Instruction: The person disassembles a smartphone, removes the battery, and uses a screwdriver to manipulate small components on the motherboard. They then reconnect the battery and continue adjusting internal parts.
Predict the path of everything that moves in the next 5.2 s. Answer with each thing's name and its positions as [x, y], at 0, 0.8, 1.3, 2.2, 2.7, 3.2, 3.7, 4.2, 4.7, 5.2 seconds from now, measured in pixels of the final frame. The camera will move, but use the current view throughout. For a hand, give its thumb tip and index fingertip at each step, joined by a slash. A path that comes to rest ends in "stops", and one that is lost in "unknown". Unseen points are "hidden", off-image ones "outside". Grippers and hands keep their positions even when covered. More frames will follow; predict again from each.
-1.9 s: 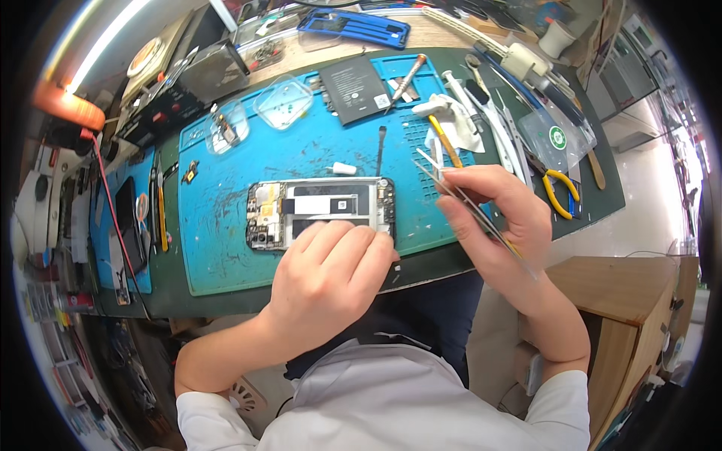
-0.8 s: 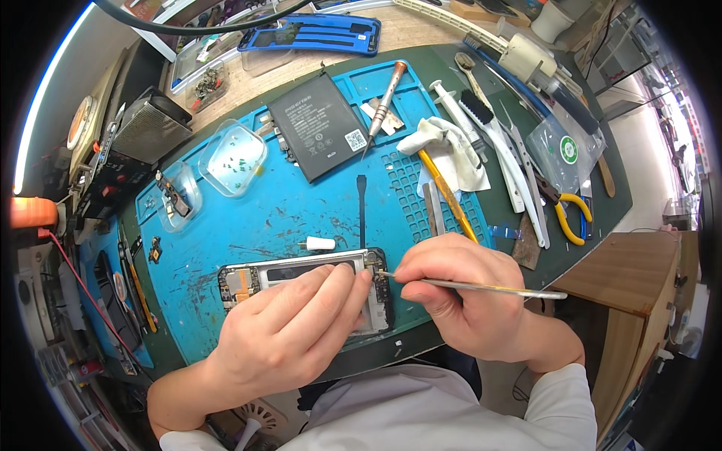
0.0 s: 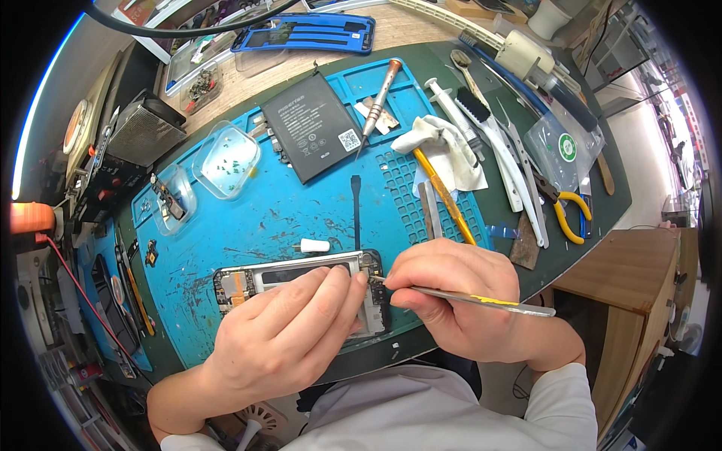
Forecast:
metal tweezers: [468, 298] [489, 225] [520, 178] stops
opened smartphone: [303, 299] [312, 281] [312, 281] [273, 290] [274, 293] [284, 298] [290, 300] stops
left hand: [342, 317]/[354, 279] [299, 271]/[310, 251] [254, 325]/[227, 246] [260, 333]/[210, 267] [205, 290]/[196, 266] [247, 336]/[237, 313] [258, 354]/[246, 311] stops
right hand: [381, 302]/[396, 280] [490, 213]/[470, 178] [366, 269]/[345, 243] [284, 292]/[266, 279] [276, 295]/[256, 292] [287, 304]/[260, 297] [287, 310]/[260, 298] [290, 313]/[262, 300] [287, 313]/[261, 299] [295, 315]/[258, 300]

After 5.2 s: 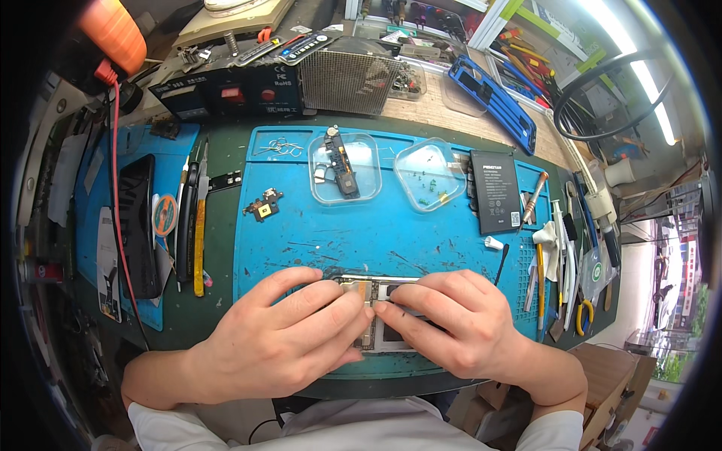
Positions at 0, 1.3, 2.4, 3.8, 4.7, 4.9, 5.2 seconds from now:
left hand: [347, 355]/[365, 313] [337, 346]/[365, 313] [330, 335]/[365, 306] [333, 306]/[363, 300] [342, 307]/[364, 300] [341, 306]/[364, 300] [332, 311]/[362, 298]
right hand: [408, 330]/[386, 306] [407, 328]/[391, 309] [402, 317]/[387, 297] [407, 329]/[403, 300] [394, 346]/[402, 313] stops

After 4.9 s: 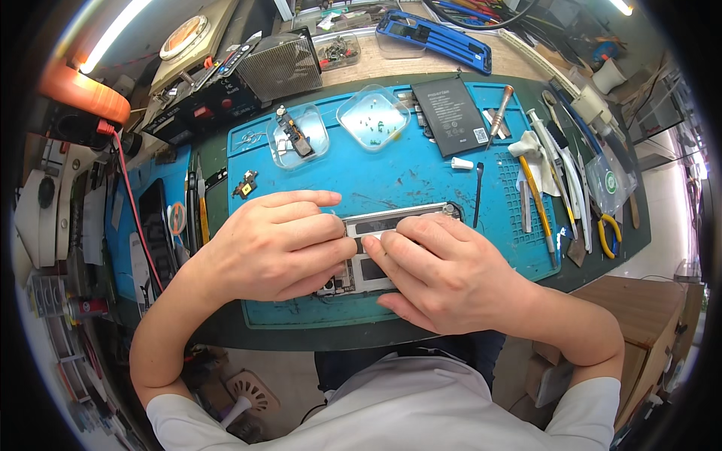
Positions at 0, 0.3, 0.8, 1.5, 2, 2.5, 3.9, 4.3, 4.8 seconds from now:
black phone battery: [450, 115] [450, 115] [450, 115] [450, 115] [450, 115] [443, 80] [415, 244] [400, 249] [398, 245]
left hand: [329, 260]/[346, 248] [321, 265]/[343, 247] [331, 279]/[347, 249] [355, 288]/[369, 244] [371, 292]/[375, 244] [339, 275]/[364, 242] [323, 259]/[341, 245] [318, 264]/[338, 247] [315, 267]/[342, 249]
right hand: [391, 299]/[387, 256] [388, 297]/[382, 254] [388, 290]/[388, 267] [435, 252]/[392, 204] [419, 216]/[421, 178] [432, 105]/[462, 80] [442, 270]/[411, 223] [425, 276]/[398, 227] [453, 270]/[438, 232]

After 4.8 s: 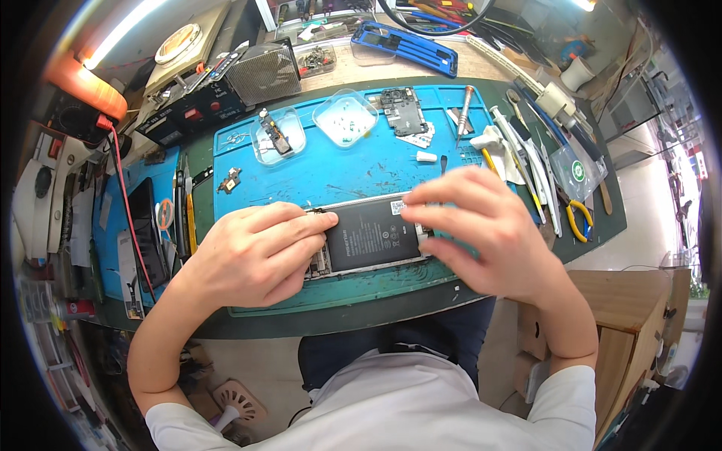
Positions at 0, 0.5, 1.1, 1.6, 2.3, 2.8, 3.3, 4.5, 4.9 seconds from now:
black motherboard cover with blue camera surround: [402, 112] [402, 112] [402, 112] [402, 112] [402, 112] [402, 112] [402, 112] [476, 82] [486, 250]
left hand: [295, 256]/[320, 238] [331, 288]/[337, 241] [329, 287]/[327, 240] [318, 278]/[314, 238] [315, 278]/[318, 232] [312, 274]/[319, 232] [303, 271]/[318, 231] [268, 249]/[299, 221] [287, 300]/[295, 276]
right hand: [424, 253]/[408, 216] [413, 293]/[406, 247] [362, 231]/[339, 200] [354, 232]/[339, 216] [353, 244]/[339, 217] [354, 243]/[342, 222] [352, 244]/[346, 230] [483, 75]/[474, 68] [484, 278]/[480, 245]

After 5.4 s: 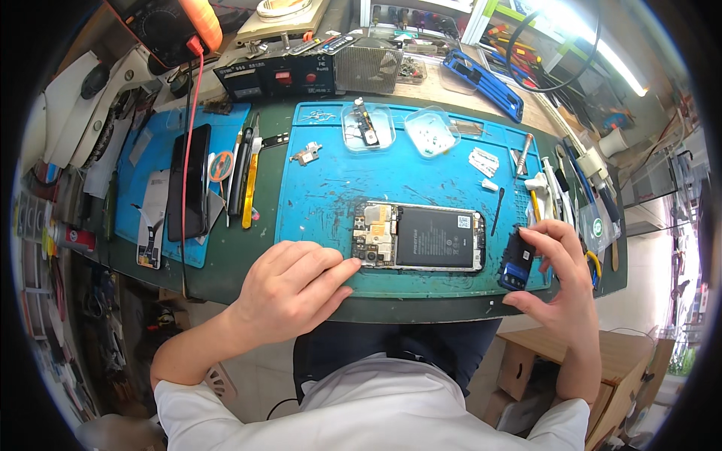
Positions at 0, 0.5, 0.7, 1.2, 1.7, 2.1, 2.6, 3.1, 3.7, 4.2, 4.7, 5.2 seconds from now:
black motherboard cover with blue camera surround: [517, 260] [380, 234] [380, 235] [382, 239] [382, 238] [381, 238] stops
left hand: [339, 288]/[355, 264] [338, 295]/[356, 269] [341, 296]/[355, 270] [344, 297]/[352, 271] [345, 299]/[367, 253] [341, 290]/[365, 251] [334, 286]/[364, 250] [324, 289]/[367, 267] [321, 290]/[366, 267] [319, 285]/[362, 261] stops
right hand: [504, 301]/[519, 238] [392, 273]/[379, 215] [392, 274]/[378, 217] [395, 278]/[379, 219] [393, 277]/[374, 218] [395, 278]/[380, 219] [407, 302]/[388, 261] [399, 310]/[390, 262] [391, 269]/[395, 203] [394, 261]/[396, 205] stops

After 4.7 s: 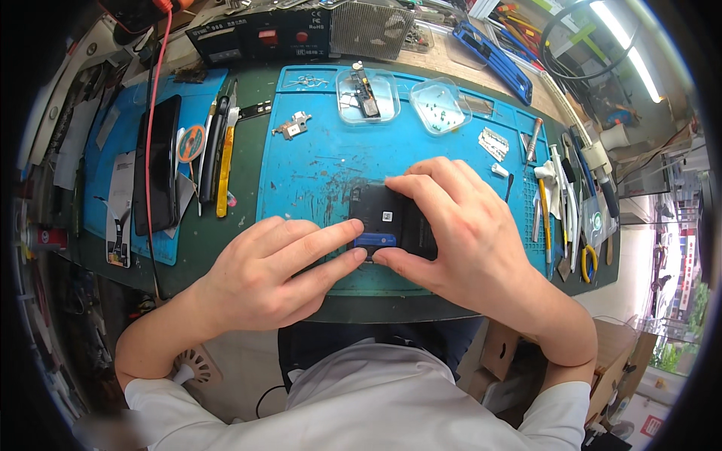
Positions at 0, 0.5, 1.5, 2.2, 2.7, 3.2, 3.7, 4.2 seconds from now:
black motherboard cover with blue camera surround: [376, 220] [374, 221] [371, 223] [365, 218] [361, 223] [371, 223] [350, 219] [359, 221]
left hand: [307, 278]/[357, 254] [309, 283]/[355, 254] [311, 266]/[366, 243] [352, 237]/[377, 198] [347, 231]/[385, 186] [357, 239]/[392, 198] [340, 248]/[393, 224] [345, 239]/[382, 205]
right hand: [392, 251]/[397, 189] [389, 256]/[394, 194] [373, 308]/[389, 237] outside [438, 343]/[460, 280] [409, 331]/[432, 246] [403, 329]/[432, 251] [515, 251]/[538, 218]

